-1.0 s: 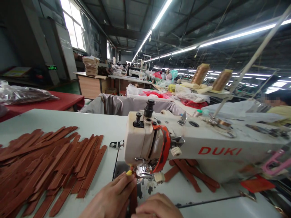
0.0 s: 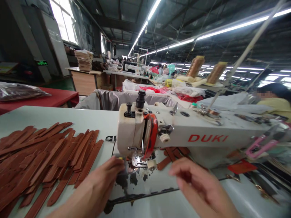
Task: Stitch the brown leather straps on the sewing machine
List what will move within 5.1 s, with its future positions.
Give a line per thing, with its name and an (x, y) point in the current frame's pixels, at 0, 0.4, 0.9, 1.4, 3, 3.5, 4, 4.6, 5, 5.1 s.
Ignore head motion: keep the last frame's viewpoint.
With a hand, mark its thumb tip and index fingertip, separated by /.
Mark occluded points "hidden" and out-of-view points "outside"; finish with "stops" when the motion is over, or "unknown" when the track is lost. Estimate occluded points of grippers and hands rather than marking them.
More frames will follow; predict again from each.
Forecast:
short brown leather strap: (117, 158) (110, 153) (102, 146) stops
short brown leather strap: (164, 163) (164, 160) (132, 194) (130, 188) hidden hidden (129, 184) (126, 182) (125, 175) (126, 175)
left hand: (113, 170)/(128, 164) (114, 153)/(124, 151) (112, 194)/(131, 179) (116, 189)/(135, 173) unknown
right hand: (177, 167)/(170, 167) (174, 153)/(170, 153) (129, 201)/(128, 202) (133, 188)/(129, 192) unknown

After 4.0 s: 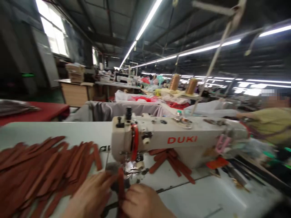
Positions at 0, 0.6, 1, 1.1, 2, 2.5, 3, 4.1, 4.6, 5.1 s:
short brown leather strap: (121, 190) (118, 186) (117, 179) (117, 179) (104, 164) (97, 156) (98, 152) stops
short brown leather strap: (158, 163) (158, 163) (158, 163) (158, 163) (156, 169) (155, 174) (122, 196) (121, 172) (119, 171) (93, 191)
left hand: (105, 193)/(121, 182) (111, 193)/(127, 178) (112, 191)/(127, 178) (111, 192)/(126, 178) (105, 180)/(117, 171) (92, 172)/(105, 163) (110, 201)/(128, 180) (109, 193)/(128, 178) (110, 166)/(117, 170) (108, 178)/(111, 168)
right hand: (115, 210)/(122, 209) (123, 196)/(119, 197) (121, 195)/(119, 195) (122, 193)/(119, 194) (155, 175)/(142, 173) (151, 179)/(149, 179) (125, 202)/(122, 209) unknown

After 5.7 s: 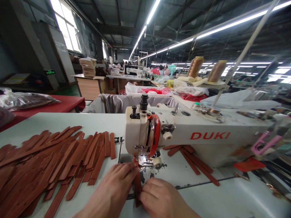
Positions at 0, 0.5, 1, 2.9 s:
short brown leather strap: (137, 183) (136, 178) (134, 170) (114, 152)
left hand: (127, 181)/(139, 171) (128, 181)/(143, 171) (127, 182)/(143, 172) (121, 190)/(140, 174)
right hand: (140, 200)/(141, 205) (139, 192)/(139, 199) (144, 186)/(136, 189) (132, 202)/(135, 201)

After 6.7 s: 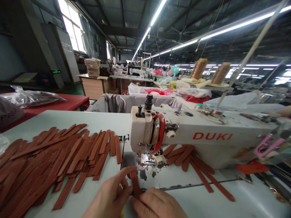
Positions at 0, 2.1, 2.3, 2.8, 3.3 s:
short brown leather strap: (135, 184) (137, 163) (131, 155) (119, 139) (118, 143)
left hand: (128, 187)/(135, 174) (124, 176)/(140, 165) (128, 154)/(133, 155) (117, 157)/(130, 153) (113, 170)/(126, 160)

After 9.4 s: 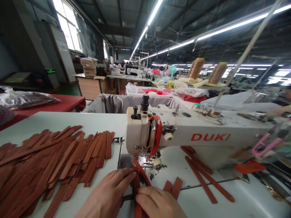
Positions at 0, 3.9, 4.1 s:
short brown leather strap: (137, 193) hidden (137, 180)
left hand: (121, 187)/(138, 176) (125, 179)/(128, 179) (128, 188)/(142, 178)

